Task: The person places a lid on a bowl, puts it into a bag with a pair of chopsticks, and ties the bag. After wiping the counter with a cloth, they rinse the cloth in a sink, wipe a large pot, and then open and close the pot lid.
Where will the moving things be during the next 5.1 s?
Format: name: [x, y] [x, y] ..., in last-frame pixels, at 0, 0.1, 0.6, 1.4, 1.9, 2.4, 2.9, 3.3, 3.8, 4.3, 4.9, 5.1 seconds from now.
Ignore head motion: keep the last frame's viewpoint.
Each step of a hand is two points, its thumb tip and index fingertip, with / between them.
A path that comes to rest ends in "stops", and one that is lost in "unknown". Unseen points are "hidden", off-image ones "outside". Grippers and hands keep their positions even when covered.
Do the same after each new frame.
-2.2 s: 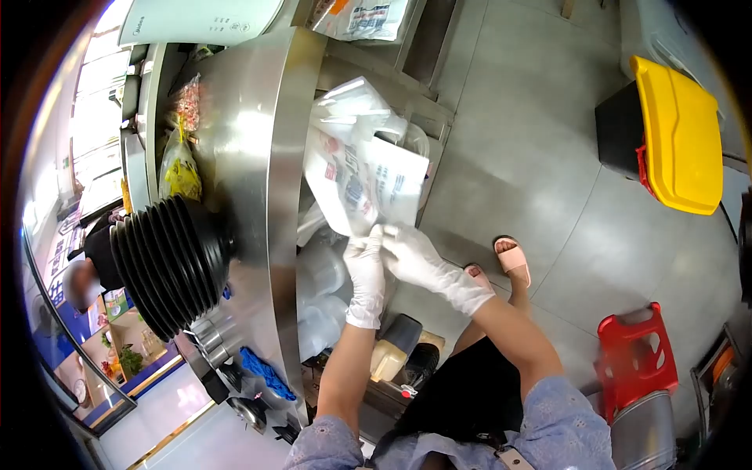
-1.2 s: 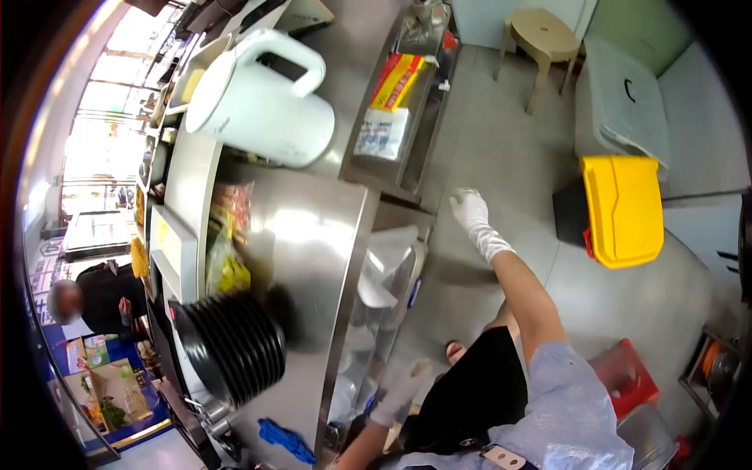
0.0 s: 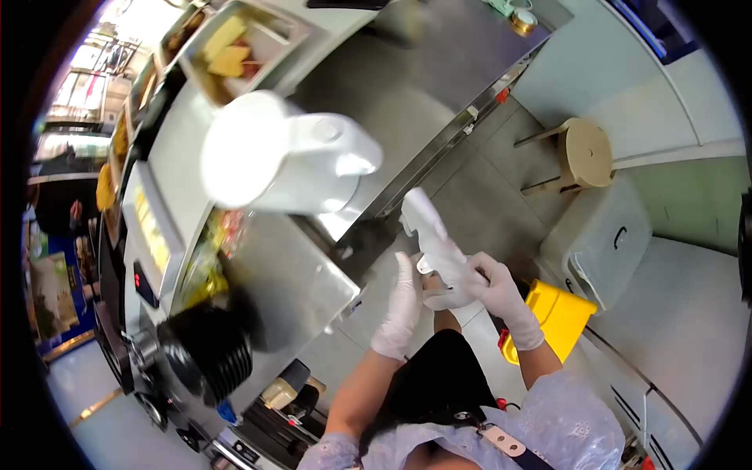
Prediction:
bundle of small white printed bags: [437, 244] [428, 270] outside [155, 428] [143, 424] [133, 420] [158, 444] outside [309, 447] [299, 387] [309, 351] [311, 350]
single white plastic bag: hidden hidden hidden [109, 399] [77, 317] [66, 326] hidden hidden hidden hidden hidden hidden
bunch of clear plastic bags: hidden hidden hidden hidden hidden hidden hidden hidden [286, 376] [295, 349] [298, 320] [288, 356]
left hand: [418, 255]/[431, 250] [412, 301]/[418, 287] outside [146, 436]/[145, 430] [130, 427]/[130, 423] [124, 422]/[124, 418] [143, 442]/[144, 437] [209, 467]/[213, 463] [287, 443]/[291, 442] [285, 393]/[288, 392] [298, 347]/[300, 343] [302, 347]/[303, 343]
right hand: [464, 286]/[468, 275] [450, 332]/[456, 320] outside [94, 396]/[92, 393] [66, 306]/[69, 304] [69, 320]/[72, 319] [148, 440]/[140, 429] outside/[217, 461] [325, 410]/[326, 404] [287, 345]/[285, 325] [293, 311]/[284, 308] [287, 354]/[278, 351]

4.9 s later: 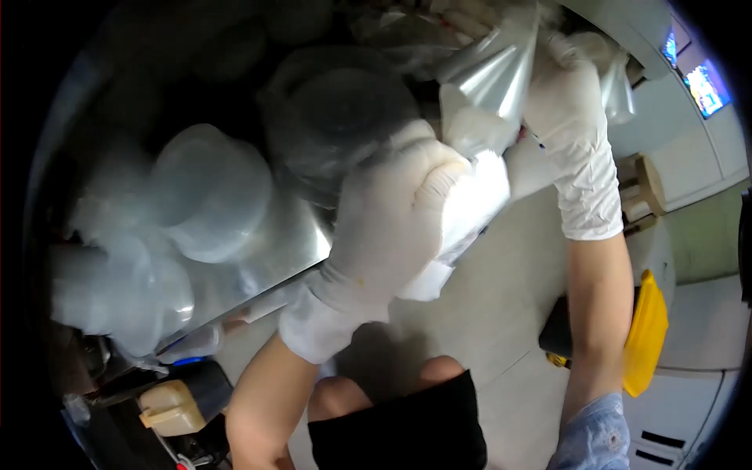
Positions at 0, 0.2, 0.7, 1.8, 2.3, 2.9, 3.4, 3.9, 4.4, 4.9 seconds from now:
bundle of small white printed bags: [468, 211] [478, 212] [364, 227] [461, 182] [417, 138] [413, 289] [439, 338] [404, 349] [381, 269] [360, 151]
bunch of clear plastic bags: [488, 88] [504, 85] [535, 121] [556, 141] [563, 136] [541, 119] [541, 119] [541, 119] [541, 119] [504, 166]
left hand: [449, 160]/[447, 163] [470, 165]/[467, 162] [393, 73]/[375, 43] outside outside [441, 167]/[438, 150] [538, 255]/[500, 215] [510, 294]/[489, 249] [275, 134]/[277, 144] [338, 45]/[340, 28]
right hand: [536, 34]/[512, 19] [591, 26]/outside [527, 50]/[509, 27] [589, 98]/[566, 56] [600, 101]/[567, 62] [573, 148]/[561, 128] [572, 231]/[559, 223] [497, 352]/[487, 341] [590, 256]/[571, 239] [551, 63]/[515, 49]

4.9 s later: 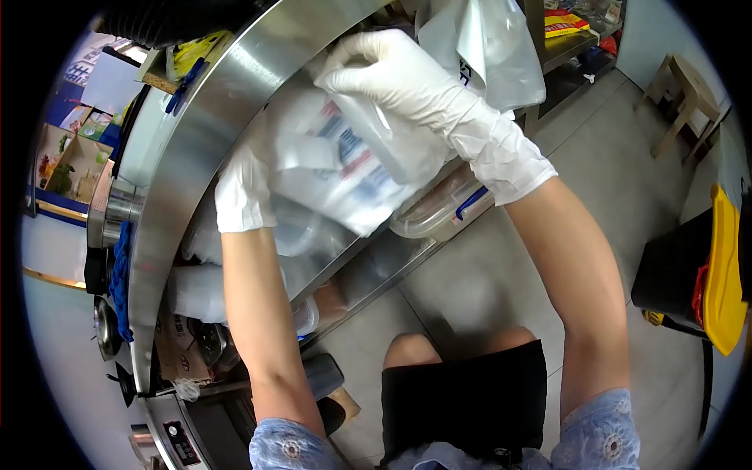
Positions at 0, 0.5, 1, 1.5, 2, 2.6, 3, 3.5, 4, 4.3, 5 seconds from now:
bundle of small white printed bags: [341, 159] [355, 146] [339, 138] [323, 129] [351, 148] [380, 144] [380, 144] [380, 144] [380, 144] [380, 144] hidden
bunch of clear plastic bags: [394, 132] [396, 136] [384, 139] [368, 146] [388, 114] hidden hidden hidden hidden hidden hidden
left hand: [287, 119]/[288, 106] [307, 71]/[298, 69] [315, 56]/[296, 51] [287, 75]/[285, 76] [297, 92]/[306, 89] [373, 456]/[382, 439] [466, 451]/[452, 427] unknown
right hand: [329, 81]/[329, 80] [352, 71]/[350, 71] [343, 76]/[343, 74] [334, 82]/[336, 85] [408, 94]/[416, 97] [650, 450]/[650, 451] [712, 390]/[709, 392] [735, 306]/[734, 309] [674, 287]/[671, 291] [132, 424]/[145, 393] [110, 291]/[102, 269]

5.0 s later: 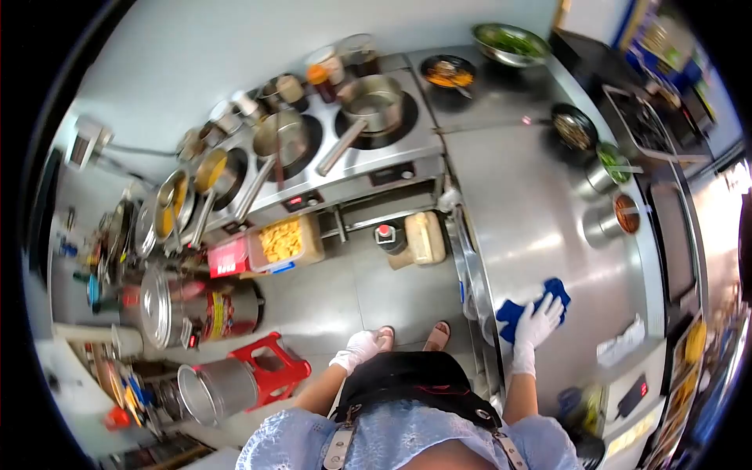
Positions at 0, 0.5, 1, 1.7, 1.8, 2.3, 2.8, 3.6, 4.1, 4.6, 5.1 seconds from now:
large steel pot lid: [156, 308] [156, 308] [156, 308] [156, 308] [156, 308] [158, 310] [137, 310] [116, 291] [117, 294] [127, 305] [158, 307]
left hand: [386, 342]/[382, 339] [304, 340]/[304, 340] [240, 351]/[243, 353] [254, 394]/[261, 397] [256, 402]/[263, 405] [264, 414]/[266, 412] [252, 414]/[256, 413] [278, 425]/[281, 424] [274, 421]/[278, 420] [271, 419]/[275, 417] [271, 415]/[275, 414]
right hand: [533, 304]/[553, 295] [564, 298]/[581, 298] [257, 268]/[257, 265] [144, 313]/[146, 311] [142, 312]/[143, 311] [149, 312]/[150, 311] [128, 307]/[128, 306] [111, 288]/[113, 292] [112, 290]/[114, 295] [121, 305]/[122, 305] [148, 308]/[148, 305]

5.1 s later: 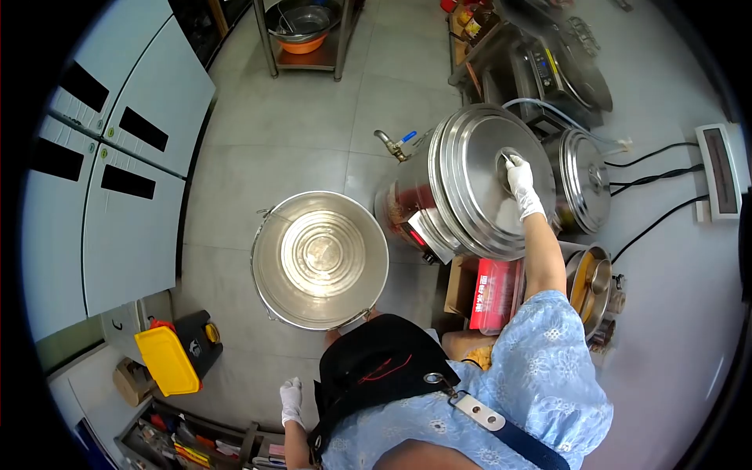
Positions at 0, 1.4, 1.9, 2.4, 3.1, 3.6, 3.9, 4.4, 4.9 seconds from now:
blue cleaning cloth: outside outside outside outside [339, 12] [432, 88] [443, 167] [453, 226] [473, 210]
left hand: [297, 378]/[300, 382] [178, 295]/[181, 294] [215, 73]/[218, 72] outside [338, 0]/[344, 5] [385, 63]/[388, 72] [402, 136]/[403, 141] [411, 184]/[408, 189] [442, 176]/[441, 182]
right hand: [505, 161]/[509, 156] [362, 330]/[363, 333] [300, 144]/[300, 145] [271, 72]/[274, 80] [348, 38]/[356, 41] [420, 126]/[428, 125] [438, 230]/[451, 230] [453, 262]/[460, 264] [472, 261]/[475, 261]

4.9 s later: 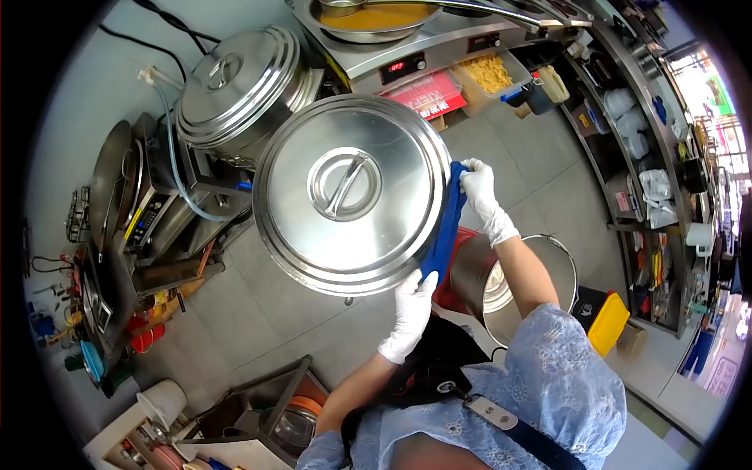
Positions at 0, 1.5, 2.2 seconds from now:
blue cleaning cloth: [447, 223] [227, 232] [325, 342]
left hand: [435, 276]/[434, 268] [326, 359]/[330, 351] [355, 324]/[338, 313]
right hand: [459, 171]/[456, 167] [253, 223]/[248, 228] [365, 317]/[363, 315]

